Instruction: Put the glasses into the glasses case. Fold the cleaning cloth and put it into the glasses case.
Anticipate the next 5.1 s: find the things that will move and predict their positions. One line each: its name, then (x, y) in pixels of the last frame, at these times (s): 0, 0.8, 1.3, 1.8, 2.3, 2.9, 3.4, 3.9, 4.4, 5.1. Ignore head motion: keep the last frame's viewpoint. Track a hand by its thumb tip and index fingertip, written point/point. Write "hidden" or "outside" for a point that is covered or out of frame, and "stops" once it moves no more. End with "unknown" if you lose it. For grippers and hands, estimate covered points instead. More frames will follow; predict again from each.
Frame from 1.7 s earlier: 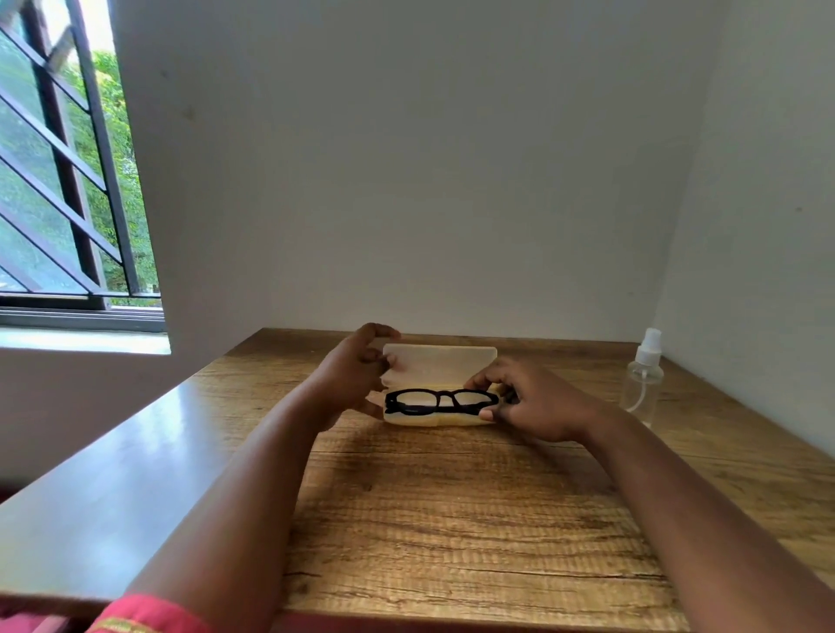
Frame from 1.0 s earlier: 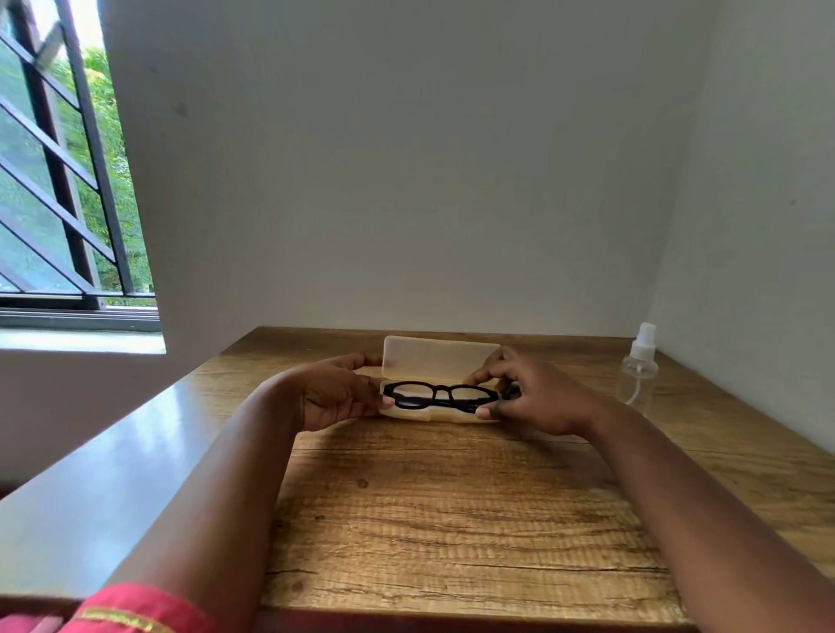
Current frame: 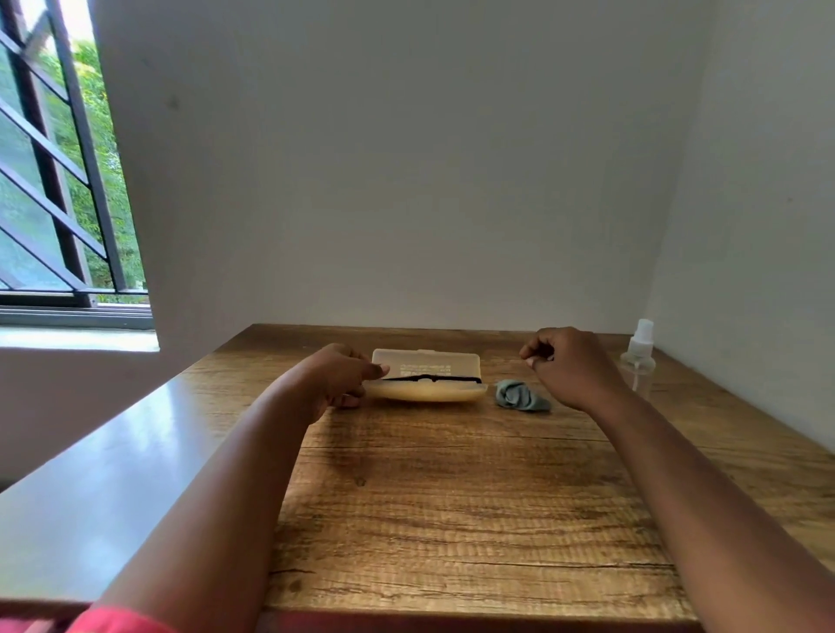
grey cleaning cloth: (521, 397) (519, 396) (496, 382) (511, 409) (516, 402) (479, 395) (473, 406) (471, 412) (465, 408) (444, 336)
left hand: (388, 368)/(380, 372) (434, 336)/(434, 317) (481, 333)/(474, 318) (482, 347)/(480, 347) (485, 382)/(490, 368) (447, 390)/(456, 367) (449, 386)/(461, 359) (443, 373)/(450, 356) (423, 350)/(443, 361) (423, 320)/(434, 307)
right hand: (532, 358)/(521, 358) (533, 384)/(531, 387) (503, 300)/(500, 303) (486, 308)/(484, 308) (502, 301)/(501, 294) (478, 321)/(483, 318) (457, 362)/(459, 336) (446, 364)/(439, 355) (438, 373)/(435, 366) (447, 385)/(453, 336)

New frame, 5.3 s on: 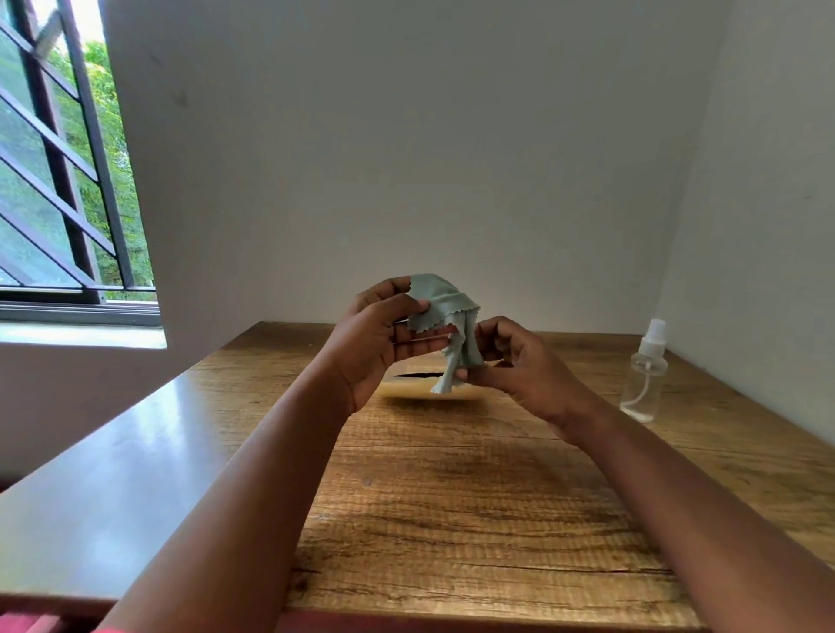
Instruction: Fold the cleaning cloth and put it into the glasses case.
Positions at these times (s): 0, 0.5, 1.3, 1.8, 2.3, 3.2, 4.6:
grey cleaning cloth: (447, 320) (454, 309) (464, 310) (464, 309) (467, 311) (465, 315) (467, 347)
left hand: (427, 308)/(430, 289) (422, 300)/(434, 277) (403, 292)/(416, 275) (400, 296)/(413, 278) (400, 298)/(413, 280) (401, 298)/(412, 278) (423, 325)/(417, 324)
right hand: (456, 376)/(463, 342) (484, 343)/(489, 318) (522, 313)/(517, 296) (538, 306)/(526, 293) (543, 311)/(522, 297) (538, 315)/(521, 304) (513, 345)/(508, 330)

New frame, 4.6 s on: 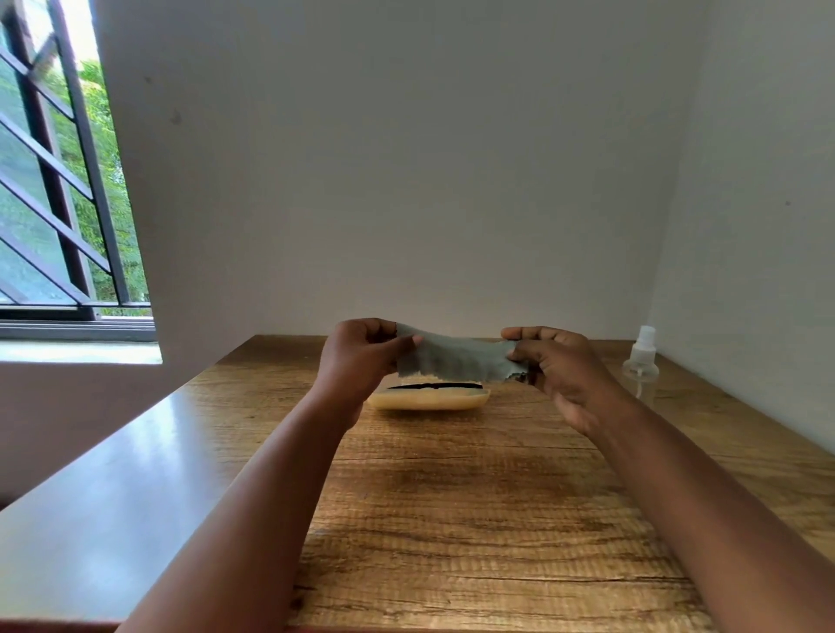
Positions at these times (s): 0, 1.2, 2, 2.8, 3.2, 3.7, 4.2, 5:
grey cleaning cloth: (461, 358) (467, 380) (462, 373) (443, 378) (451, 342) (453, 338) (466, 370) (456, 370)
left hand: (416, 337)/(411, 336) (446, 372)/(436, 345) (452, 382)/(452, 351) (447, 361)/(434, 346) (443, 338)/(438, 317) (441, 338)/(433, 318) (465, 346)/(439, 325) (442, 364)/(449, 351)
right hand: (506, 354)/(500, 339) (490, 361)/(482, 332) (470, 338)/(464, 322) (456, 344)/(437, 321) (481, 336)/(483, 325) (473, 354)/(474, 325) (491, 357)/(461, 338) (470, 366)/(464, 325)

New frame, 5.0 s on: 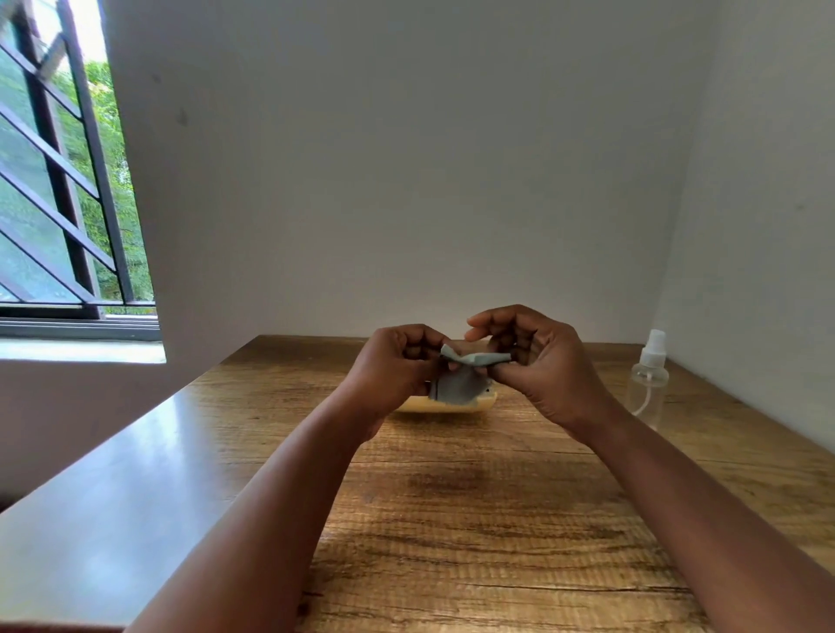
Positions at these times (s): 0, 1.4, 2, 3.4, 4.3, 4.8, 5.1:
left hand: (449, 366)/(456, 354) (444, 354)/(464, 345) (446, 353)/(451, 339) (443, 352)/(464, 355) (449, 355)/(463, 342) (449, 356)/(457, 344) (440, 342)/(452, 340)
right hand: (478, 368)/(473, 327) (496, 353)/(477, 341) (483, 363)/(480, 342) (495, 334)/(483, 342) (492, 341)/(489, 339) (490, 338)/(488, 336) (490, 358)/(484, 341)

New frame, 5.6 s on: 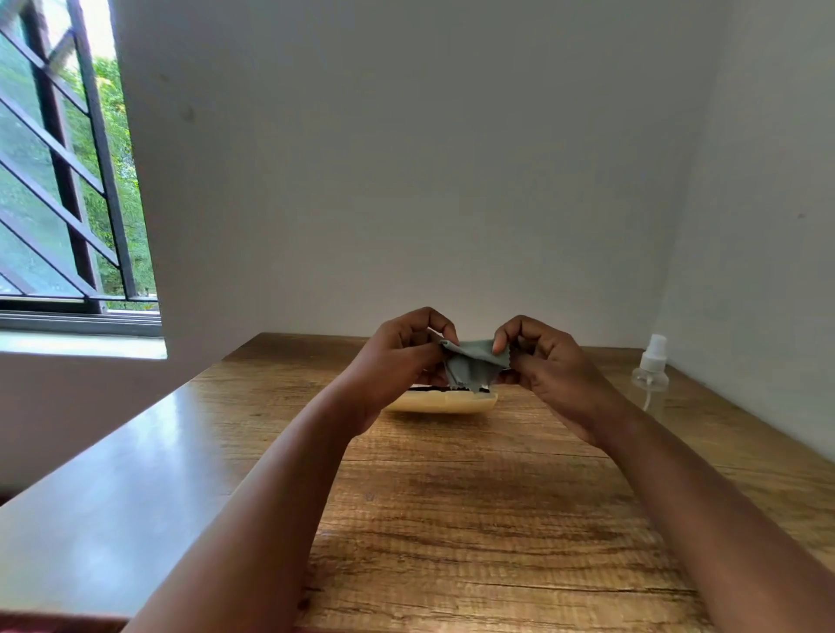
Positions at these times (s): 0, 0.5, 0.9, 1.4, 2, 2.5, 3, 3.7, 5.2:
translucent yellow glasses case: (438, 401) (438, 401) (438, 401) (438, 401) (438, 401) (435, 391) (432, 390) (430, 393) (463, 408)
grey cleaning cloth: (475, 363) (474, 367) (470, 357) (468, 363) (473, 363) (478, 367) (437, 401) (448, 401) hidden
left hand: (443, 353)/(457, 347) (461, 354)/(453, 351) (446, 361)/(453, 345) (442, 365)/(446, 356) (455, 354)/(438, 346) (393, 367)/(375, 349) (396, 383)/(400, 357) (395, 379)/(402, 352) (457, 428)/(454, 389)
right hand: (500, 356)/(492, 354) (487, 353)/(482, 354) (491, 361)/(487, 340) (497, 368)/(491, 372) (488, 359)/(481, 356) (495, 358)/(489, 366) (444, 383)/(449, 395) (435, 413)/(432, 387) (570, 337)/(593, 290)

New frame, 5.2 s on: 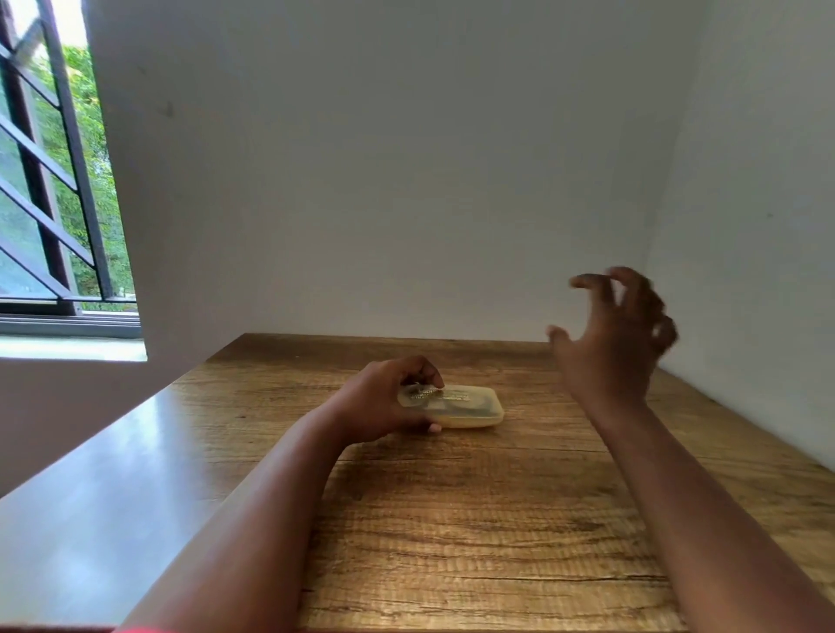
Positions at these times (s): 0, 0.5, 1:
clear spray bottle: hidden (568, 374) (522, 379)
right hand: (553, 334)/(575, 288) (562, 363)/(570, 306) (498, 375)/(515, 310)

